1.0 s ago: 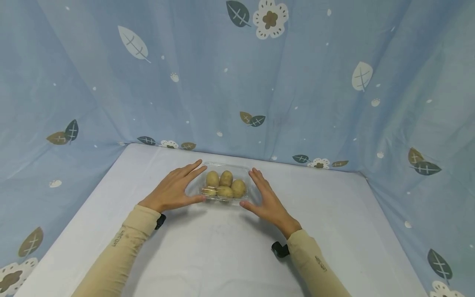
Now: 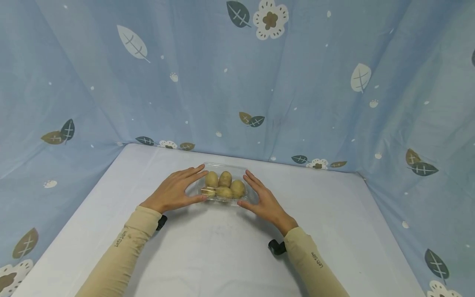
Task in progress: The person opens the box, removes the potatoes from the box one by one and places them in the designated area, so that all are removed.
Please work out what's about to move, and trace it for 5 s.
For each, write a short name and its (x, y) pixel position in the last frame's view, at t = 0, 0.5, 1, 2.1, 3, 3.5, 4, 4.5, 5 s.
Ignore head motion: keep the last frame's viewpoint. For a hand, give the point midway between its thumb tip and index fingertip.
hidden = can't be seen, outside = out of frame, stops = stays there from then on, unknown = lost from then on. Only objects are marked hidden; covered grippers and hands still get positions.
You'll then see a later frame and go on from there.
left hand: (204, 187) (204, 187) (203, 188) (198, 172) (201, 145) (203, 147) (202, 157) (197, 153) (195, 157)
right hand: (239, 191) (240, 191) (239, 194) (246, 178) (254, 147) (252, 149) (248, 160) (254, 160) (264, 155)

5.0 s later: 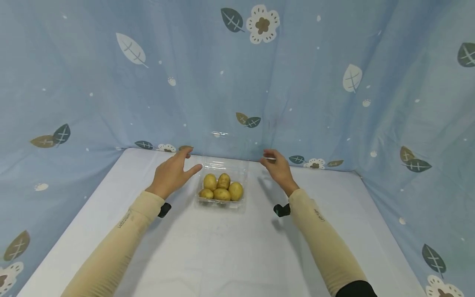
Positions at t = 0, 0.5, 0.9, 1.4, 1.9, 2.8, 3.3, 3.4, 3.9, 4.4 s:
left hand: (193, 158) (198, 181) (200, 187) stops
right hand: (261, 155) (257, 158) (247, 166) (235, 178) (228, 184) (229, 193) (229, 193) (229, 193) (228, 190) (232, 185)

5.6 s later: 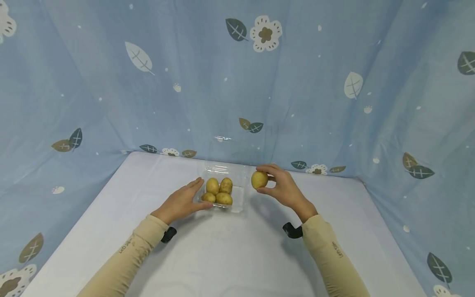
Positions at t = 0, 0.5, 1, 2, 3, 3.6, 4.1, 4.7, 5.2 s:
round yellow potato: (259, 180) (264, 187) (267, 193) (269, 195) stops
right hand: (255, 182) (261, 189) (263, 194) (265, 194) (267, 194) (269, 183) (255, 180) (234, 184) (225, 189)

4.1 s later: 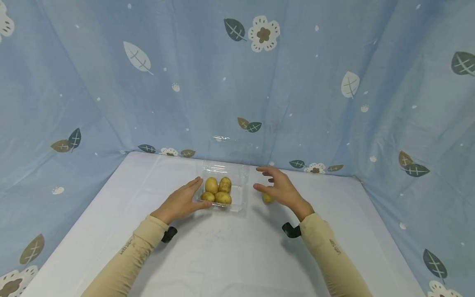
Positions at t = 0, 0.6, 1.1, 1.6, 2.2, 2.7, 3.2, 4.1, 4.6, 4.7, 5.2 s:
oval yellow potato: (223, 198) (223, 198) (223, 198) (222, 198) (222, 198) (222, 198) (222, 198) (227, 193) (235, 187) (237, 185) (256, 178)
right hand: (253, 179) (233, 183) (224, 188) (218, 196) (215, 197) (215, 197) (215, 197) (219, 192) (229, 185) (230, 183) (251, 175)

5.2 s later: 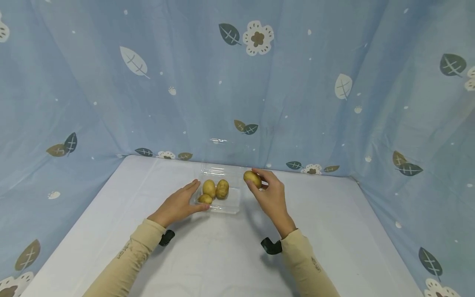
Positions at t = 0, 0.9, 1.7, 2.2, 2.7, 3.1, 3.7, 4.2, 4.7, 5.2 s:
oval yellow potato: (252, 179) (281, 187) (284, 193) (283, 194) (282, 195) stops
right hand: (248, 177) (279, 184) (282, 190) (280, 192) (280, 192) (281, 191) (281, 190) (278, 184) (260, 177) (234, 176)

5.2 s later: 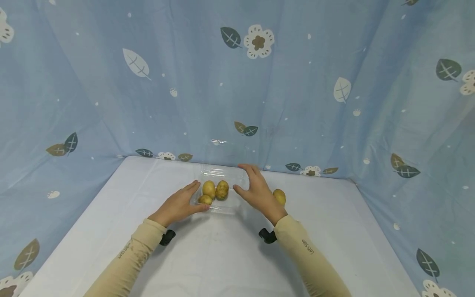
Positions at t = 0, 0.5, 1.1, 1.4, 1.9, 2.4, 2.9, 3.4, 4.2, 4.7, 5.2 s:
brown-speckled yellow potato: (222, 190) (222, 190) (222, 191) (221, 191) (221, 192) (221, 193) (222, 192) (228, 185) (253, 191) (263, 203) (266, 212)
right hand: (234, 177) (219, 186) (216, 190) (215, 193) (215, 195) (215, 195) (215, 193) (222, 186) (247, 192) (258, 205) (260, 213)

